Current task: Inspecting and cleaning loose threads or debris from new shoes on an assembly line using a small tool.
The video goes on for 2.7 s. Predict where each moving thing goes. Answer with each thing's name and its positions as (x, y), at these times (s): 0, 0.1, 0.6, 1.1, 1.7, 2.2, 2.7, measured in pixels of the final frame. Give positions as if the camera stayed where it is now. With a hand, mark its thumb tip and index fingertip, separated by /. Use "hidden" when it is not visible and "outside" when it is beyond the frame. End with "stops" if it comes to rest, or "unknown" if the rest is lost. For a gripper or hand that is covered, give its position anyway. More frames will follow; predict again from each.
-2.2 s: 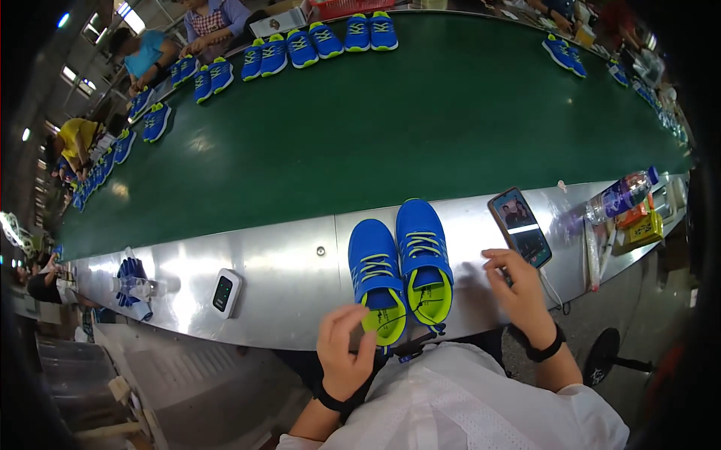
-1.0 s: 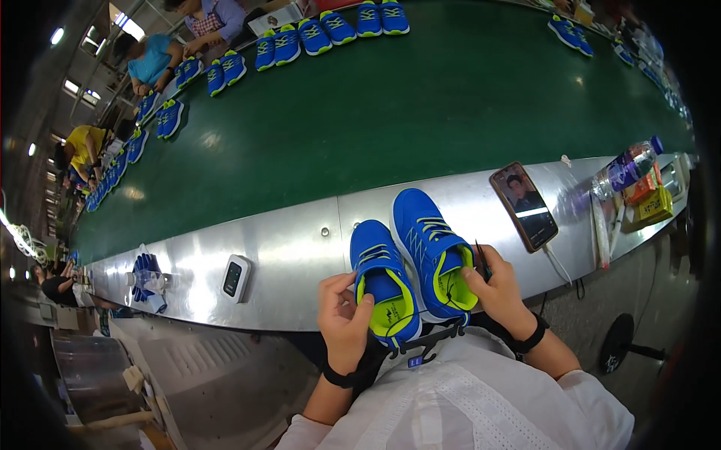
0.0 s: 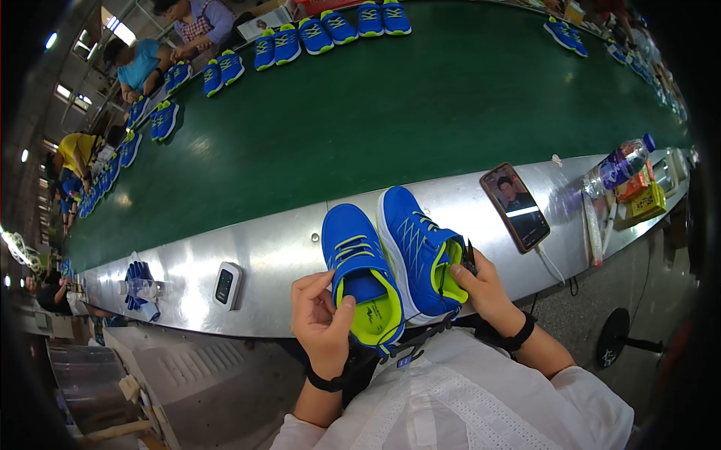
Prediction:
blue sneaker with lime lining: (360, 278) (356, 276) (356, 279) (378, 293) stops
blue sneaker with lime lining: (421, 254) (421, 254) (407, 254) (416, 265) (423, 261) stops
small black thread snips: (470, 259) (469, 259) (451, 264) (462, 273) (483, 272) (467, 257) (463, 252)
left hand: (351, 299)/(332, 272) (348, 298)/(328, 272) (334, 293)/(333, 277) (429, 272)/(437, 236) (448, 258)/(438, 232) (451, 257)/(435, 236) (457, 249)/(440, 235)
right hand: (450, 266)/(445, 255) (449, 266)/(444, 258) (437, 273)/(435, 260) (449, 281)/(449, 264) (477, 284)/(484, 266) (469, 272)/(482, 261) (482, 271)/(481, 259)

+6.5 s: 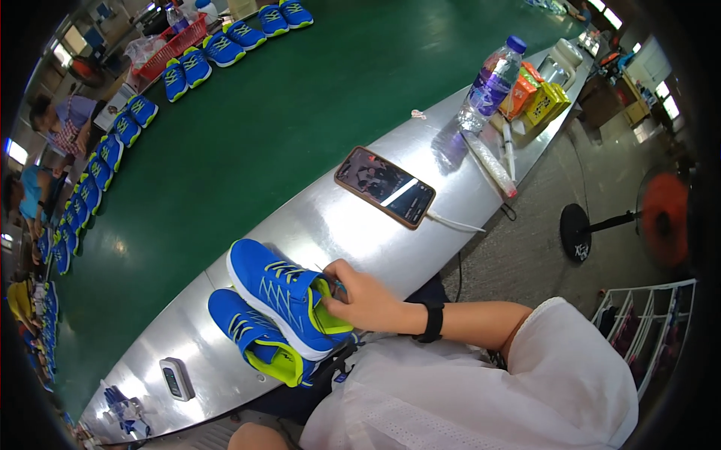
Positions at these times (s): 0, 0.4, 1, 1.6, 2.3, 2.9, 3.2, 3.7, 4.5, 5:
blue sneaker with lime lining: (256, 335) (256, 335) (268, 328) (270, 318) (262, 340) (265, 359) (272, 366) (264, 373) (245, 385) (237, 393)
blue sneaker with lime lining: (288, 297) (287, 299) (310, 286) (313, 283) (309, 294) (318, 303) (318, 307) (307, 353) stops
small black thread snips: (333, 283) (333, 287) (349, 272) (353, 269) (353, 303) (360, 291) (340, 286) (268, 308) (249, 332) (241, 329)
right hand: (326, 299)/(328, 276) (324, 303)/(326, 279) (338, 293)/(332, 279) (334, 290)/(329, 276) (337, 324)/(334, 289) (342, 323)/(336, 291) (348, 307)/(335, 281) (285, 312)/(259, 313) (268, 336)/(242, 334) (256, 338)/(241, 336)

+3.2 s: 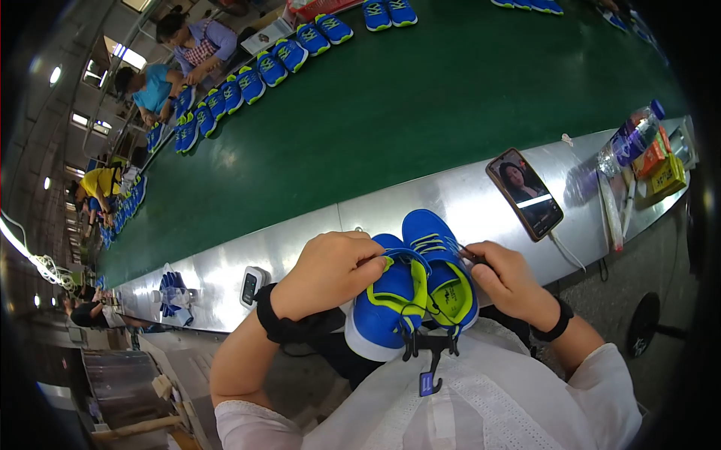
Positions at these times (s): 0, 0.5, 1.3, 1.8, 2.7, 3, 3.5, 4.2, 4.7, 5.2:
blue sneaker with lime lining: (386, 298) (372, 303) (351, 305) (339, 310) (329, 310) (328, 314) (330, 313) (312, 274) stops
blue sneaker with lime lining: (440, 268) (410, 305) (410, 305) (410, 305) (410, 305) (410, 305) (410, 305) (396, 297) stops
small black thread snips: (470, 255) (413, 245) (382, 260) (377, 255) (361, 244) (359, 243) (363, 247) (433, 292) (427, 307) (421, 308)
left hand: (383, 263)/(381, 258) (369, 268)/(370, 265) (350, 280)/(353, 275) (348, 276)/(347, 273) (344, 271)/(339, 274) (344, 274)/(340, 276) (343, 274)/(341, 272) (307, 328)/(310, 304) (268, 414)/(269, 395) (226, 431)/(218, 408)
right hand: (468, 276)/(467, 250) (423, 255)/(405, 246) (395, 271)/(376, 260) (386, 268)/(375, 260) (368, 258)/(361, 254) (368, 258)/(363, 254) (367, 263)/(363, 258) (418, 311)/(421, 283) (410, 321)/(417, 294) (402, 323)/(415, 292)

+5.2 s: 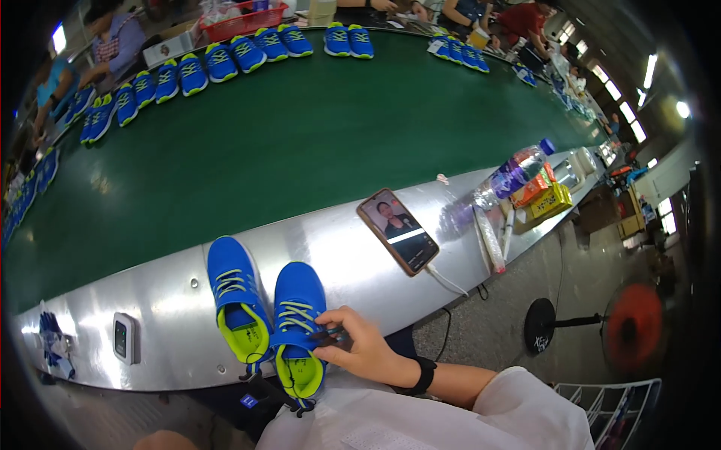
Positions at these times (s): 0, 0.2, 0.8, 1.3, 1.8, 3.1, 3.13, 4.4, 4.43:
blue sneaker with lime lining: (238, 298) (238, 298) (238, 298) (238, 298) (245, 313) (238, 313) stops
blue sneaker with lime lining: (299, 328) (300, 328) (304, 326) (291, 330) (304, 320) (296, 321) (298, 321) (283, 338) (281, 339)
small black thread snips: (329, 335) (329, 338) (335, 342) (321, 354) (342, 352) (333, 368) (340, 363) hidden hidden
right hand: (314, 353)/(320, 321) (312, 357)/(318, 320) (315, 364)/(320, 324) (304, 371)/(313, 321) (324, 343)/(326, 319) (316, 364)/(316, 325) (321, 365)/(319, 325) (574, 401)/(573, 403) (561, 387)/(559, 388)

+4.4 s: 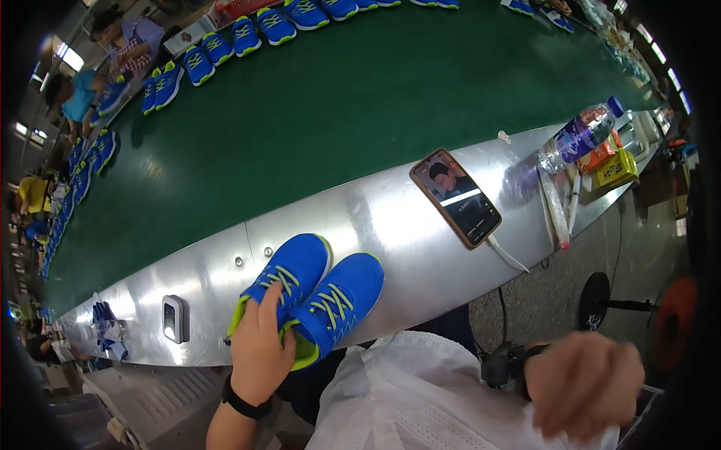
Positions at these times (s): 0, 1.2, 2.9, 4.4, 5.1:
blue sneaker with lime lining: (284, 283) (307, 277) (307, 278) (291, 281) (291, 281)
blue sneaker with lime lining: (336, 307) (361, 314) (360, 312) (350, 300) (351, 295)
small black thread snips: hidden (404, 317) (405, 312) (399, 305) (393, 305)
left hand: (290, 330)/(281, 284) (308, 331)/(319, 283) (310, 330)/(319, 283) (305, 343)/(307, 306) (355, 335)/(355, 310)
right hand: (599, 417)/(596, 418) (395, 332)/(416, 307) (395, 326)/(416, 305) (393, 317)/(405, 295) (396, 317)/(403, 300)

